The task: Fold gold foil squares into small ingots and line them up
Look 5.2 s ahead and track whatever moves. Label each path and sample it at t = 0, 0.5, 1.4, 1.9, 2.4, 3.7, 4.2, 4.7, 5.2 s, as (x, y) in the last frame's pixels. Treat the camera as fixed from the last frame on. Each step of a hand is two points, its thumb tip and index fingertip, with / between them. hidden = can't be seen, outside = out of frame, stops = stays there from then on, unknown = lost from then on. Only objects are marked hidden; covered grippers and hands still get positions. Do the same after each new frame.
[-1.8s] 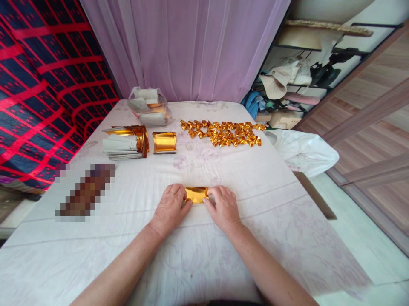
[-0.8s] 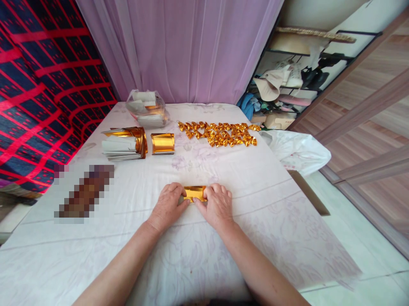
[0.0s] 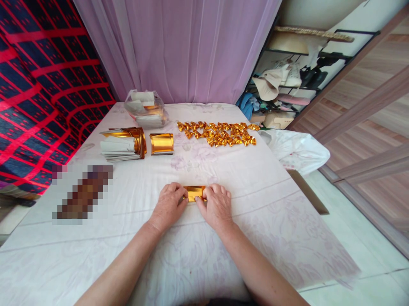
left hand: (186, 198)/(187, 199) (191, 199)/(187, 199) (189, 199)/(186, 199) (188, 199)/(187, 199) (184, 198)/(186, 198) (181, 201)/(185, 198) (181, 201)/(184, 191) (181, 201)/(183, 190) (184, 201)/(186, 201)
right hand: (198, 197)/(204, 198) (198, 196)/(204, 198) (200, 198)/(205, 195) (208, 197)/(206, 197) (199, 199)/(204, 194) (209, 200)/(206, 192) (210, 200)/(206, 194) (210, 200)/(205, 197) (213, 203)/(206, 199)

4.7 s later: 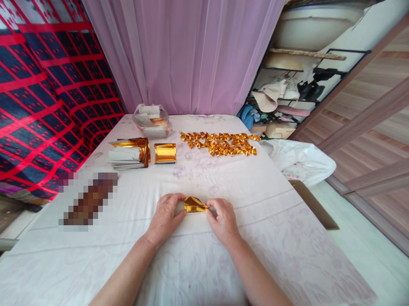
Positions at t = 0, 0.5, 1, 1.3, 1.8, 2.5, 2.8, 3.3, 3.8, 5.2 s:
gold foil square with white backing: (196, 205) (196, 204) (196, 214) (196, 211) (197, 209) (197, 209) (198, 209) (197, 202) stops
left hand: (182, 210)/(184, 199) (185, 210)/(187, 211) (184, 207)/(185, 207) (184, 208)/(185, 197) (191, 215)/(196, 210) (191, 220)/(194, 212) (195, 229)/(194, 211) (190, 213)/(192, 210) (190, 215)/(197, 206) (199, 226)/(202, 215)
right hand: (211, 210)/(206, 207) (214, 213)/(206, 209) (210, 208)/(206, 205) (208, 205)/(205, 197) (208, 204)/(205, 196) (208, 208)/(201, 207) (204, 227)/(201, 213) (207, 209)/(205, 210) (205, 205)/(206, 209) (206, 204)/(206, 207)

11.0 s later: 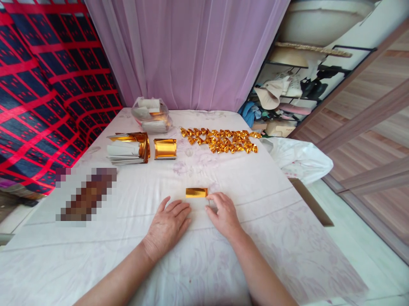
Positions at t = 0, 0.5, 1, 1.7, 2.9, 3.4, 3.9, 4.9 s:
gold foil square with white backing: (197, 195) (197, 196) (198, 201) (199, 205) (191, 195) (194, 198) stops
left hand: (189, 218)/(191, 211) (188, 207)/(189, 199) (191, 215)/(192, 211) (190, 215)/(191, 215) (195, 207)/(195, 196) (184, 197)/(186, 198) (180, 206)/(181, 195) (194, 221)/(196, 207)
right hand: (208, 206)/(206, 200) (209, 205)/(206, 198) (216, 199)/(210, 195) (215, 200)/(208, 197) (201, 200)/(195, 190) (206, 195)/(203, 192) (204, 196)/(203, 200) (209, 203)/(199, 203)

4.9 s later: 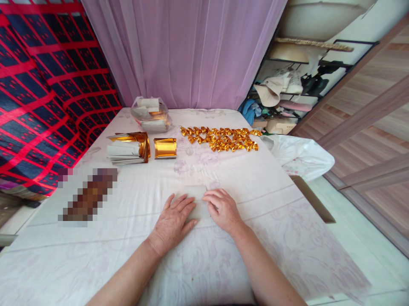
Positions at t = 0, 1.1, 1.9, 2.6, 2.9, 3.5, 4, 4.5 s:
left hand: (195, 220)/(197, 206) (196, 213)/(196, 207) (192, 211)/(193, 210) (187, 204)/(194, 192) (190, 210)/(196, 199) (194, 215)/(198, 201) (203, 225)/(203, 205) (204, 225)/(202, 205)
right hand: (210, 202)/(200, 201) (204, 215)/(201, 208) (206, 210)/(202, 206) (205, 199)/(205, 202) stops

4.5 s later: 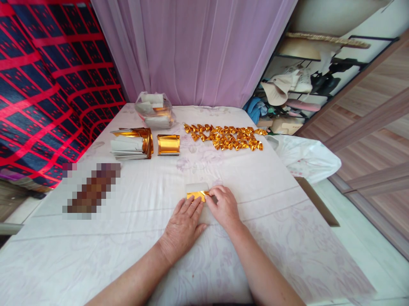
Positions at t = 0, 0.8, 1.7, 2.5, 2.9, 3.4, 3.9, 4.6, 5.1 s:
left hand: (206, 223)/(204, 203) (206, 222)/(204, 203) (205, 222)/(203, 204) (191, 221)/(190, 206) (192, 220)/(190, 207) (192, 220)/(190, 207) (192, 220)/(190, 206) (190, 217)/(192, 205) (191, 204)/(192, 203)
right hand: (208, 195)/(208, 198) (209, 195)/(209, 193) (210, 198)/(207, 196) (208, 198)/(207, 197) (201, 198)/(206, 197) (221, 196)/(214, 194) (200, 213)/(197, 195) (200, 204)/(192, 204) (200, 203)/(194, 202)

